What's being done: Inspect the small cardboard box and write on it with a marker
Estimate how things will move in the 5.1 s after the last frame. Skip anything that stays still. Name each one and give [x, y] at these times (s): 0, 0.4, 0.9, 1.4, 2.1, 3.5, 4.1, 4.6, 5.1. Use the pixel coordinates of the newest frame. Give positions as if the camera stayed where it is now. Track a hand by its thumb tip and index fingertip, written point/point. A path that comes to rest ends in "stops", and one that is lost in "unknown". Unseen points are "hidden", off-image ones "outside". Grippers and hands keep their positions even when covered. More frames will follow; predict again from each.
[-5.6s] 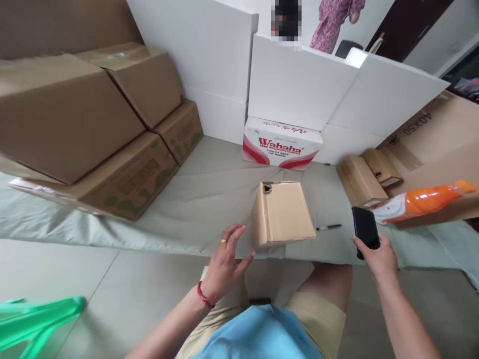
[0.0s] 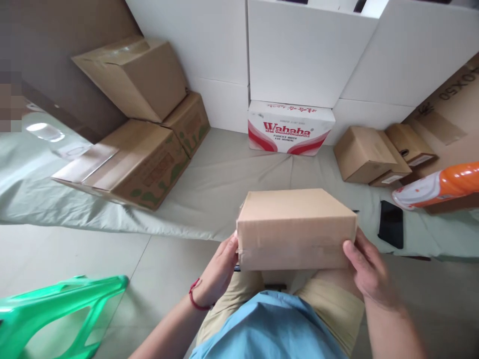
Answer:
small plain cardboard box: [296, 229] [283, 226] [279, 240] [309, 239] [304, 232] [279, 220] [275, 193] [295, 209] [268, 197]
left hand: [240, 232]/[255, 228] [244, 230]/[252, 238] [233, 227]/[249, 229] [256, 264]/[257, 213] [266, 271]/[271, 238] [245, 243]/[227, 215] [244, 197]/[232, 178] [282, 239]/[276, 204] [257, 221]/[240, 184]
right hand: [348, 240]/[336, 219] [340, 265]/[337, 221] [344, 267]/[334, 232] [350, 243]/[348, 225] [354, 239]/[343, 228] [322, 256]/[326, 227] [323, 222]/[325, 188] [327, 184]/[320, 180] [324, 186]/[317, 185]

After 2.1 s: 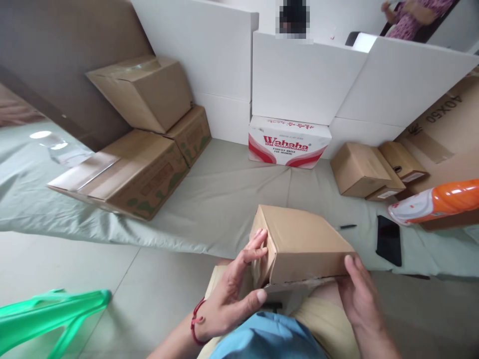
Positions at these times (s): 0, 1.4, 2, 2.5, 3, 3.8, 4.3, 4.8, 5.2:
small plain cardboard box: [301, 247] [276, 235] [273, 208] [293, 224] [266, 211] [244, 217] [276, 216] [287, 213] [291, 217]
marker pen: [347, 226] [347, 226] [347, 226] [347, 226] [347, 226] [347, 226] [335, 214] [352, 233] [341, 247]
left hand: [261, 290]/[268, 255] [241, 258]/[223, 228] [242, 212]/[231, 191] [279, 256]/[274, 219] [254, 235]/[238, 197] [208, 223]/[223, 220] [236, 232]/[257, 233] [275, 247]/[270, 245] [282, 255]/[279, 223]
right hand: [351, 256]/[341, 244] [319, 274]/[324, 243] [321, 239]/[322, 205] [324, 199]/[318, 193] [321, 199]/[314, 198] [348, 231]/[346, 233] [347, 219]/[346, 218] [326, 202]/[310, 201] [323, 213]/[317, 217]

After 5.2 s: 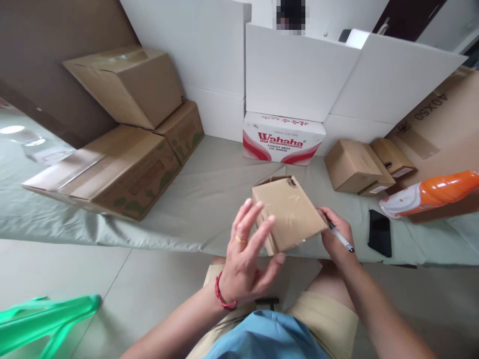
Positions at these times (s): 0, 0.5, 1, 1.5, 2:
marker pen: [338, 235] [327, 183] [305, 164] [302, 168] [303, 169]
left hand: [278, 250]/[275, 218] [314, 246]/[313, 221] [312, 247]/[312, 224] stops
right hand: [318, 208]/[312, 212] [301, 181]/[303, 178] [296, 175]/[296, 183] [297, 178]/[296, 186] [302, 178]/[300, 188]

